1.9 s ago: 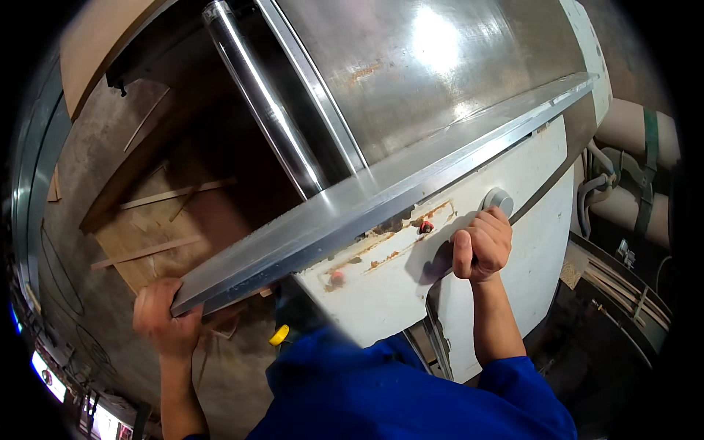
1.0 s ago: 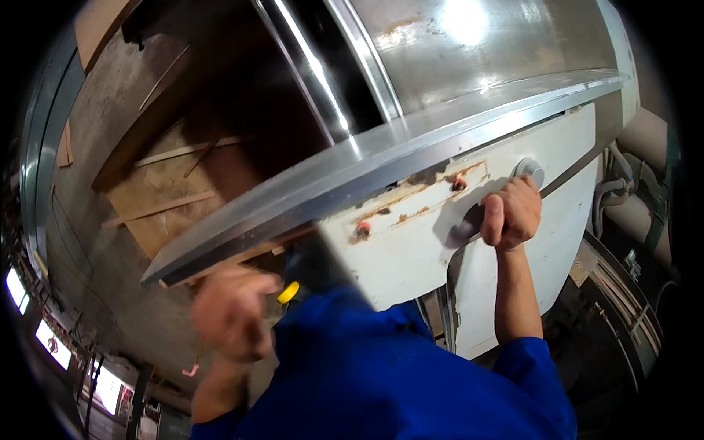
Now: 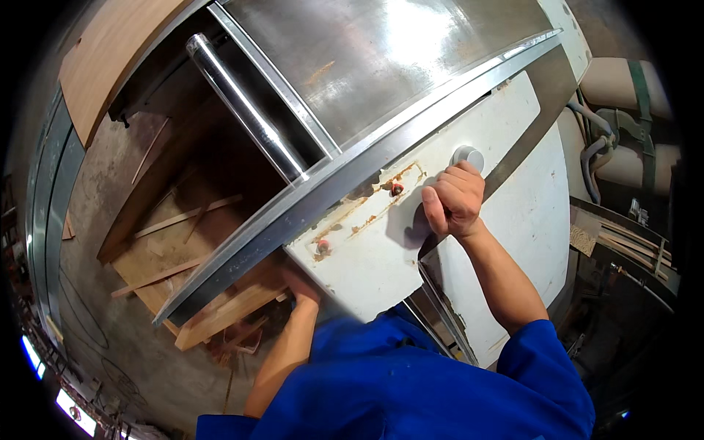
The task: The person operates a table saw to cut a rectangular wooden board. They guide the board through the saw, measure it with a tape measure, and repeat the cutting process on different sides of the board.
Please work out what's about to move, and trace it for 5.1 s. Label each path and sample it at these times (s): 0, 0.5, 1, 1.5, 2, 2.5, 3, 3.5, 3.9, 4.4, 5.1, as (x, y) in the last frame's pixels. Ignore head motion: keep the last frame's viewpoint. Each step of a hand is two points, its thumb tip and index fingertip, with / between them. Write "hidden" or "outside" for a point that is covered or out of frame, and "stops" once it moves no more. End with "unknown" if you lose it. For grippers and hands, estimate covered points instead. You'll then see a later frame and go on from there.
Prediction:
long aluminium rip fence: (352, 163) (352, 163) (381, 136) (491, 94) (468, 90) (464, 59) stops
left hand: (321, 247)/(313, 242) (297, 250)/(298, 240) (131, 299)/(149, 274) (204, 187)/(255, 192) (317, 175)/(311, 167) (237, 231)/(248, 225) (330, 379)/(335, 379) (330, 380)/(334, 377) (309, 411)/(310, 408) (273, 430)/(275, 428) (192, 425)/(194, 424)
right hand: (426, 187)/(444, 203) (418, 191)/(440, 206) (443, 236)/(466, 225) (411, 227)/(438, 220) (414, 177)/(428, 199) (421, 161)/(431, 174) (437, 123)/(430, 120) (243, 346)/(251, 342) (228, 422)/(213, 416) (205, 398)/(199, 392) (160, 413)/(161, 410)

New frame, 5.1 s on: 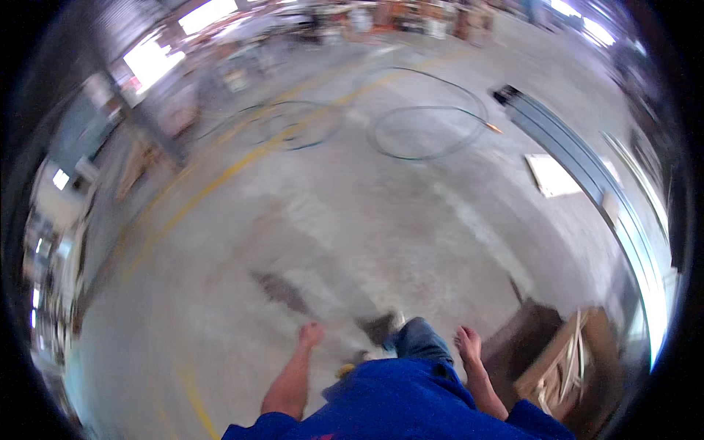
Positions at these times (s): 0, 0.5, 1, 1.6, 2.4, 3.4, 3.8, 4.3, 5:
left hand: (327, 328)/(324, 328) (360, 239)/(355, 242) (406, 121)/(403, 123) (472, 78)/(469, 82) (537, 100)/(534, 101) (643, 208)/(639, 209) (662, 261)/(659, 260) unknown
right hand: (464, 328)/(461, 329) (529, 49)/(530, 47) outside (509, 0)/outside (580, 64)/(581, 65) (661, 211)/(660, 212) unknown

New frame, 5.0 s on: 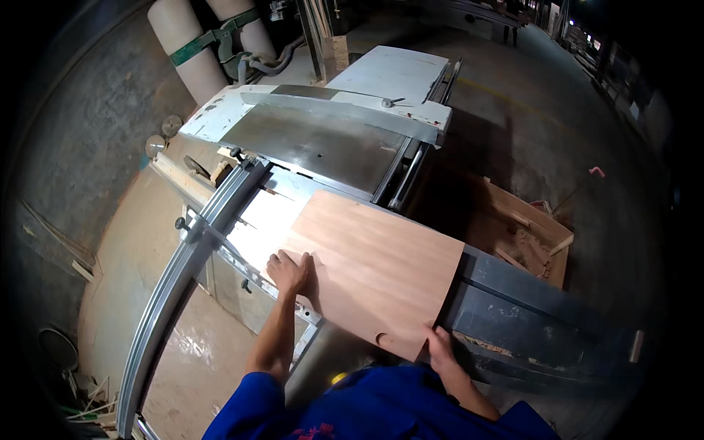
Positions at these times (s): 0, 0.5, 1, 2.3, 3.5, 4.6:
rectangular wooden board with two round holes: (374, 269) (409, 239) (385, 189) (375, 170) (358, 160) (329, 150)
left hand: (306, 257)/(283, 254) (351, 220)/(316, 174) (281, 174)/(290, 184) (369, 197)/(350, 184) (347, 183)/(333, 171) (329, 176)/(322, 169)
right hand: (426, 326)/(423, 327) (480, 299)/(480, 284) (534, 214)/(522, 203) (451, 179)/(449, 181) (421, 161)/(428, 164) (336, 173)/(328, 161)

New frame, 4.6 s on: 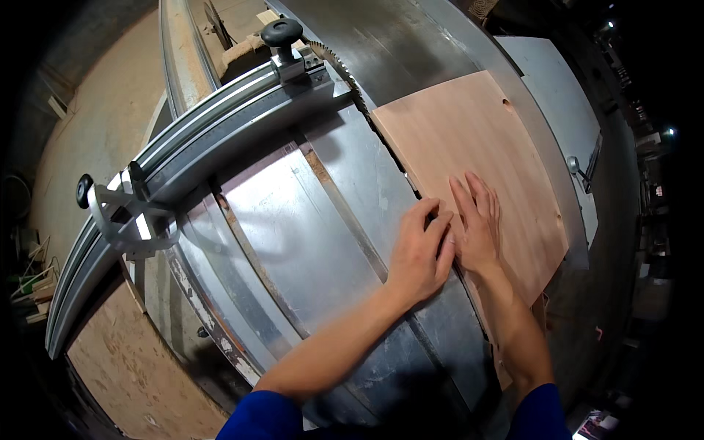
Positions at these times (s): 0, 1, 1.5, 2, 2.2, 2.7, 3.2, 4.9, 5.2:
rectangular wooden board with two round holes: (484, 181) (464, 159) (464, 164) (495, 200) (480, 230) (508, 267) (469, 263) stops
long aluminium rip fence: (528, 104) (528, 104) (528, 104) (528, 104) (528, 104) (528, 104) (532, 172) (566, 197) (564, 194)
left hand: (449, 237)/(449, 214) (453, 261)/(454, 231) (441, 260)/(447, 238) (442, 118)/(419, 83) (432, 141)/(401, 110) (524, 349)/(532, 334) (512, 361)/(511, 356) stops
right hand: (455, 219)/(457, 184) (445, 247)/(461, 213) (442, 243)/(456, 210) (524, 267)/(533, 273) (512, 294)/(510, 299) (586, 236)/(572, 245) (591, 233)/(574, 222) (542, 285)/(552, 286) (549, 268)/(559, 270)

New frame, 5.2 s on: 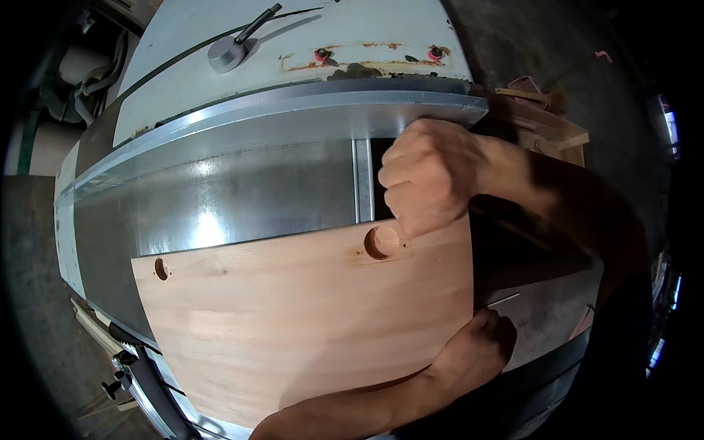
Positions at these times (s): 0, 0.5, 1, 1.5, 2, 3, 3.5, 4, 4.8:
rectangular wooden board with two round holes: (308, 324) (308, 326) (307, 328) (306, 326) (307, 318) (292, 333) (275, 324) (229, 259) (231, 246)
long aluminium rip fence: (259, 123) (254, 126) (251, 126) (257, 123) (254, 132) (118, 161) stops
left hand: (495, 348)/(495, 336) (494, 345)/(493, 333) (495, 346)/(492, 330) (492, 349)/(493, 334) (495, 344)/(493, 334) (503, 351)/(505, 334) (312, 395)/(264, 387) (236, 342)/(192, 330) (236, 343)/(193, 326)
right hand: (403, 224)/(428, 205) (397, 226)/(424, 205) (402, 236)/(428, 213) (421, 223)/(461, 201) (443, 19)/(427, 40) (496, 86)/(488, 88) (461, 305)/(463, 270) (422, 242)/(433, 203) (422, 233)/(434, 199)

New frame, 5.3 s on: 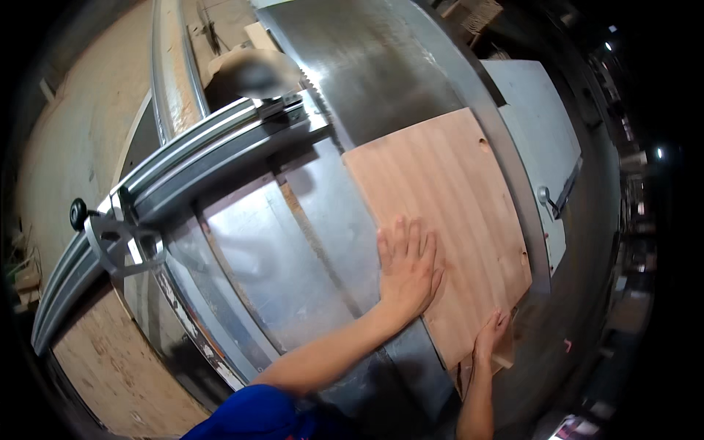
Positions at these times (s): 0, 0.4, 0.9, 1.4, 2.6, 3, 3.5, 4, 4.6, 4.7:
rectangular wooden board with two round holes: (445, 220) (428, 288) (445, 301) (457, 301) (458, 300) (457, 300) (447, 297) (451, 289) (442, 242) (446, 232)
long aluminium rip fence: (484, 104) (484, 104) (484, 104) (484, 104) (515, 207) (518, 208) (488, 186) (495, 149) stops
left hand: (440, 270)/(430, 232) (492, 309)/(497, 284) (503, 333)/(500, 324) (504, 333)/(505, 321) (501, 334)/(505, 320) (503, 333)/(506, 319) (501, 335)/(504, 321) (462, 338)/(473, 310) (439, 298)/(436, 267) (446, 284)/(441, 253)
right hand: (499, 310)/(507, 310) (471, 361)/(481, 353) (556, 252)/(540, 248) (564, 264)/(557, 268) (509, 288)/(520, 294) (583, 268)/(579, 260) (562, 257)/(557, 250) (500, 339)/(499, 330) (494, 314)/(495, 308) (498, 307)/(498, 302)

